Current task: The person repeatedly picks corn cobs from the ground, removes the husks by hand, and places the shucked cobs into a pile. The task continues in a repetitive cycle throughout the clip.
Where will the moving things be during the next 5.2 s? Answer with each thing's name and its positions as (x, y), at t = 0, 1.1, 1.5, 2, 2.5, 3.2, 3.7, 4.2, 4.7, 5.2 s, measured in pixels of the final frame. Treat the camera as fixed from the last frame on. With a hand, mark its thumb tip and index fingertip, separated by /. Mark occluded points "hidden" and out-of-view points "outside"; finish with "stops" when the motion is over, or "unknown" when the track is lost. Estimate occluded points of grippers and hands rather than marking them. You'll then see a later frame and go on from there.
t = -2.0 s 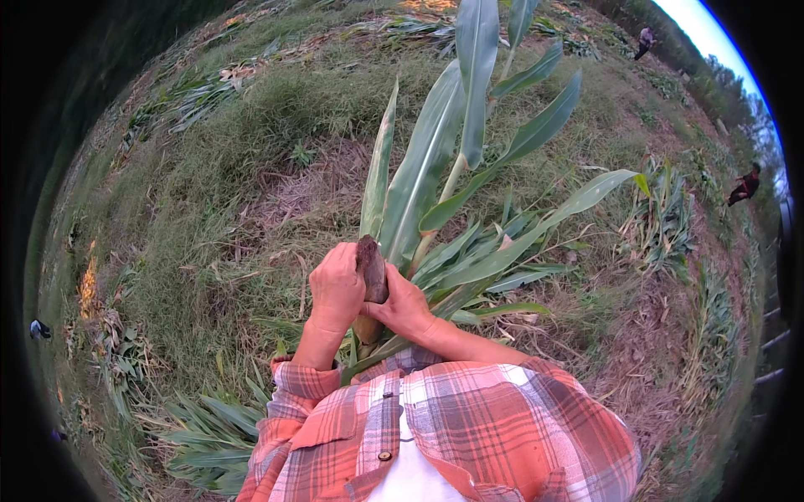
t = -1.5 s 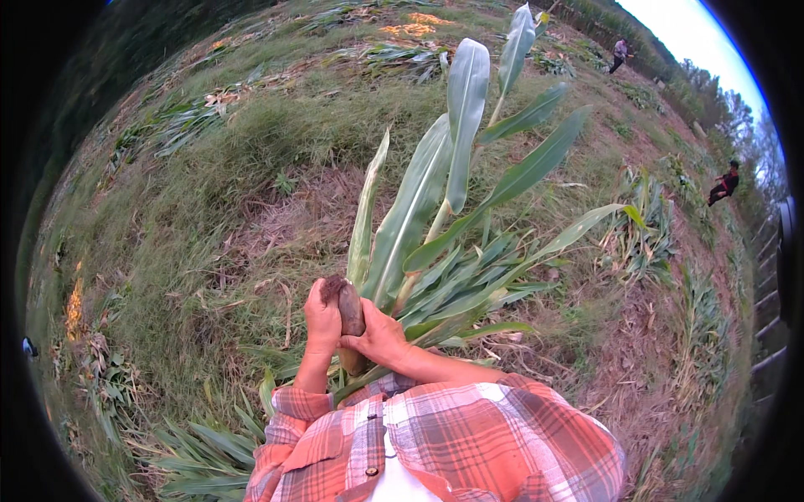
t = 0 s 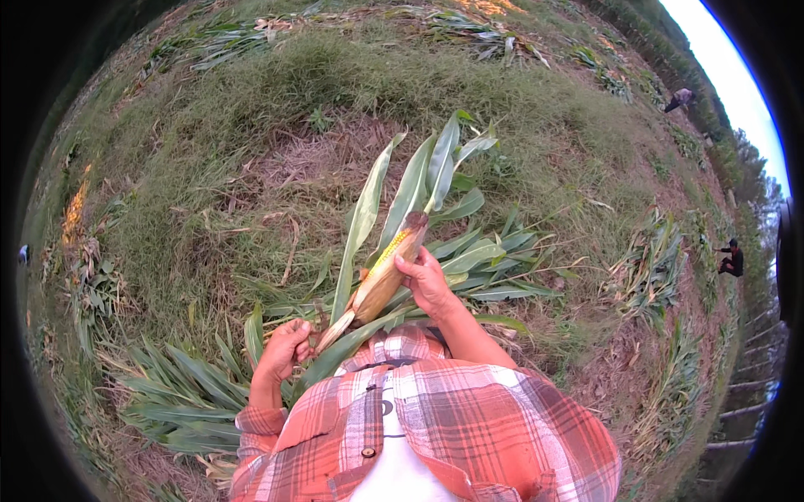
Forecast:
large yellow corn cob: (387, 269) (374, 278) (364, 273) (363, 271) (329, 274) (292, 269) (279, 248) (274, 256) (289, 272) (189, 315)
corn stalk with broad leaves: (404, 232) (372, 234) (360, 213) (342, 213) (361, 220) (341, 238) (340, 224) (365, 252) (366, 268) (331, 264)
left hand: (307, 324)/(310, 334) (383, 296)/(363, 266) (375, 291)/(353, 264) (381, 282)/(359, 250) (344, 260)/(328, 245) (291, 230)/(283, 231) (280, 216)/(275, 207) (244, 222)/(260, 217) (266, 232)/(290, 241) (183, 286)/(169, 295)
right hand: (398, 258)/(400, 243) (402, 231)/(382, 244) (395, 227)/(374, 236) (385, 235)/(368, 238) (370, 249)/(355, 251) (355, 278)/(353, 292) (326, 303)/(310, 293) (314, 310)/(309, 282) (310, 336)/(305, 296) (291, 358)/(280, 329)

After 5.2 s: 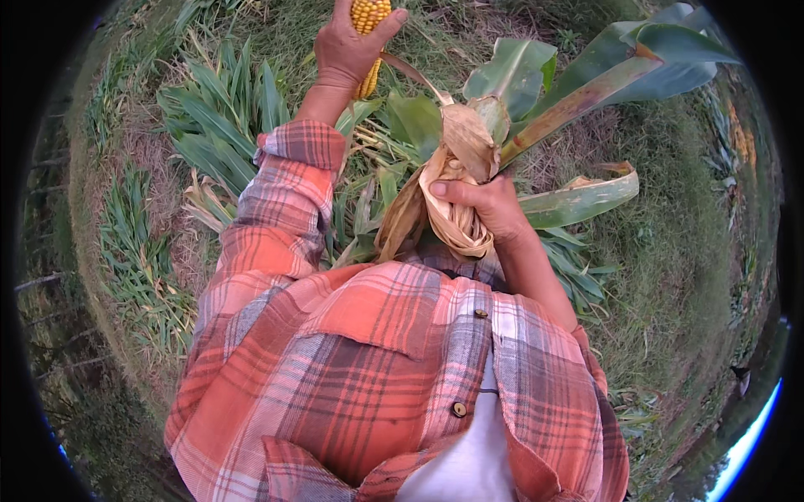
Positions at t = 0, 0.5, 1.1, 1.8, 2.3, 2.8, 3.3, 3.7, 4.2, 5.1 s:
large yellow corn cob: (367, 40) (161, 255) (336, 155) (461, 11) hidden hidden hidden hidden hidden hidden
corn stalk with broad leaves: (513, 148) (355, 95) (297, 134) (297, 134) (297, 134) hidden hidden hidden hidden hidden
thin corn stalk with narrow leaves: hidden hidden hidden hidden hidden (460, 201) (460, 201) (468, 189) (536, 201) (559, 137)
corn cob with sparse kernels: hidden hidden hidden hidden hidden (474, 187) (474, 187) (479, 187) (539, 199) (551, 174)
left hand: (397, 14)/(368, 6) (142, 219)/(136, 231) (315, 127)/(315, 127) (358, 154)/(362, 157) (400, 162)/(403, 164) (405, 242)/(397, 237) (419, 236)/(413, 228) (422, 232)/(416, 222) (509, 199)/(526, 179) (535, 148)/(532, 121)
right hand: (437, 184)/(446, 147) (293, 169)/(297, 166) (348, 189)/(337, 126) (507, 71)/(486, 64) (459, 174)/(463, 171) (482, 274)/(480, 276) (491, 207)/(486, 211) (504, 201)/(501, 201) (573, 199)/(579, 199) (598, 184)/(595, 178)

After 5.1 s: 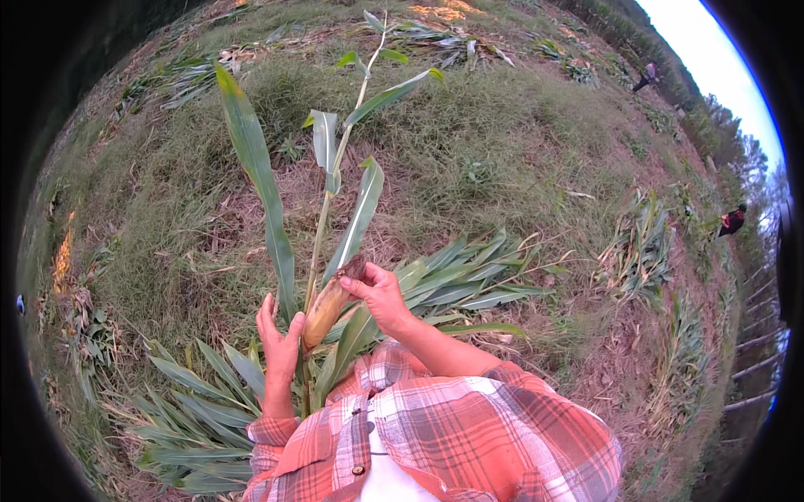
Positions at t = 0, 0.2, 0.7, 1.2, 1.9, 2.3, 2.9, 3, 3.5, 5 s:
thin corn stalk with narrow leaves: (313, 270) (299, 256) (310, 250) (300, 244) (314, 252) (311, 270) (308, 282) (308, 285) (316, 291) (263, 456)
corn cob with sparse kernels: (325, 310) (312, 320) (316, 323) (314, 304) (333, 290) (340, 289) (339, 281) (340, 282) (339, 294) hidden
left hand: (299, 313)/(283, 297) (315, 305)/(314, 285) (314, 305)/(314, 289) (273, 292)/(277, 289) (283, 316)/(283, 308) (328, 337)/(323, 325) (298, 326)/(310, 327) (297, 325)/(312, 328) (314, 334)/(317, 333) (352, 469)/(357, 469)
right hand: (344, 278)/(342, 273) (324, 299)/(323, 289) (324, 308)/(324, 294) (343, 274)/(345, 273) (362, 252)/(358, 253) (363, 242)/(358, 248) (321, 299)/(309, 299) (318, 304)/(306, 307) (373, 248)/(373, 236) (427, 295)/(422, 305)

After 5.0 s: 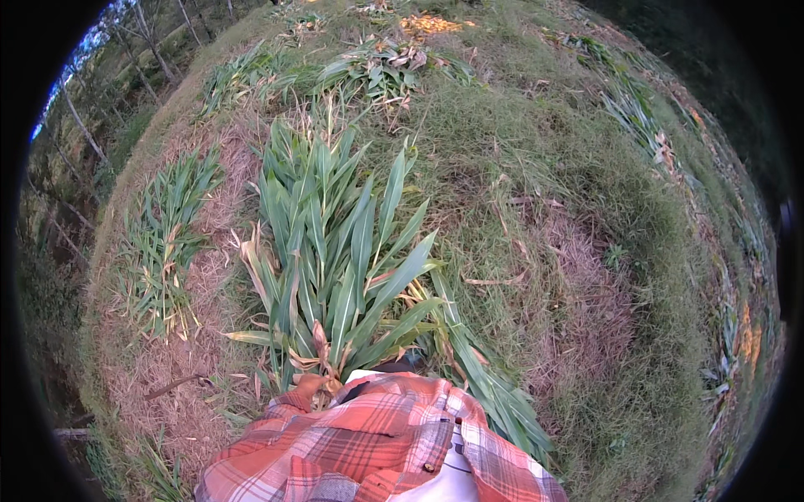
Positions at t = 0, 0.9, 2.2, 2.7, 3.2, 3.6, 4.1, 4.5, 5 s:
long leafy corn stalk: hidden (477, 359) (477, 359) (485, 340) (558, 381) (610, 417) (619, 441) (647, 461) (647, 478)
small orange-yellow corn cob: hidden (487, 348) (474, 351) (494, 345) (561, 369) (579, 409) (575, 404) (572, 413) (572, 417)
left hand: (328, 376)/(327, 378) (385, 377)/(386, 364) (408, 379)/(406, 369) (404, 378)/(403, 371) (517, 399)/(530, 388) (553, 407)/(565, 402) (577, 385)/(581, 377) (573, 387)/(582, 380) (556, 395)/(565, 392)
right hand: (513, 433)/(502, 429) (472, 445)/(470, 446) (471, 357)/(469, 367) (482, 362)/(489, 365) (509, 398)/(527, 395) (535, 409)/(548, 412) (555, 395)/(573, 396) (571, 395)/(586, 393) (558, 400)/(567, 400)

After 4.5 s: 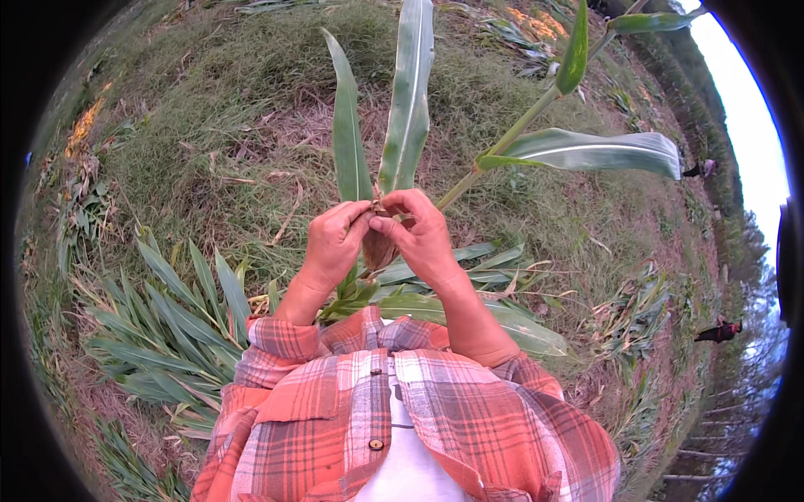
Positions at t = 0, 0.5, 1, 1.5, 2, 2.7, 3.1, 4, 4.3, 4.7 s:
long leafy corn stalk: (446, 201) (469, 214) (466, 217) (470, 224) (441, 187) (396, 204) (398, 204) (380, 198) (369, 194) (341, 204)
small orange-yellow corn cob: (378, 241) (376, 247) (386, 260) (386, 263) (437, 212) (373, 235) (382, 232) (378, 225) (364, 232) (340, 244)
left hand: (369, 217)/(369, 204) (365, 241)/(366, 230) (377, 246)/(374, 239) (373, 247)/(377, 242) (383, 275)/(385, 276) (363, 267)/(347, 239) (371, 269)/(370, 247) (367, 257)/(357, 235) (348, 259)/(335, 239) (328, 252)/(319, 248)
right hand: (375, 224)/(385, 205) (371, 241)/(379, 231) (383, 247)/(389, 240) (392, 244)/(397, 234) (476, 161)/(473, 167) (420, 185)/(416, 189) (432, 177)/(423, 185) (387, 233)/(411, 192) (378, 234)/(383, 201) (348, 256)/(364, 221)

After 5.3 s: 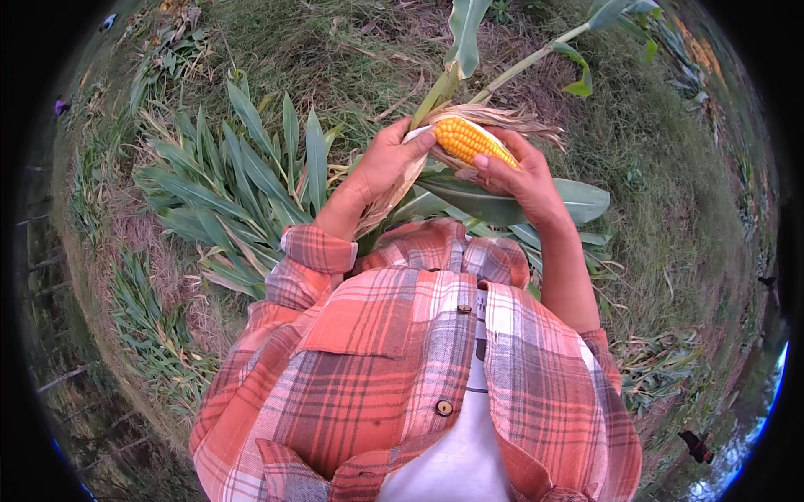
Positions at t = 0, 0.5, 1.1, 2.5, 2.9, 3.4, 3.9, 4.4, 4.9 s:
long leafy corn stalk: (452, 105) (305, 133) (274, 238) hidden hidden hidden hidden hidden hidden
small orange-yellow corn cob: (476, 147) (541, 140) hidden hidden hidden hidden hidden hidden hidden
corn stalk with unhusked ear: hidden hidden hidden (417, 183) (417, 183) (404, 184) (452, 179) (498, 166) (478, 152)
left hand: (434, 130)/(438, 123) (293, 164)/(294, 158) (334, 308)/(337, 315) (394, 260)/(387, 256) (393, 247)/(388, 242) (386, 242)/(383, 236) (422, 223)/(425, 193) (458, 205)/(451, 182) (419, 207)/(413, 181)
right hand: (486, 150)/(484, 131) (555, 139)/(527, 128) (536, 226)/(524, 230) (466, 244)/(465, 248) (437, 214)/(438, 214) (410, 206)/(417, 204) (465, 222)/(471, 215) (514, 199)/(511, 192) (488, 147)/(484, 136)

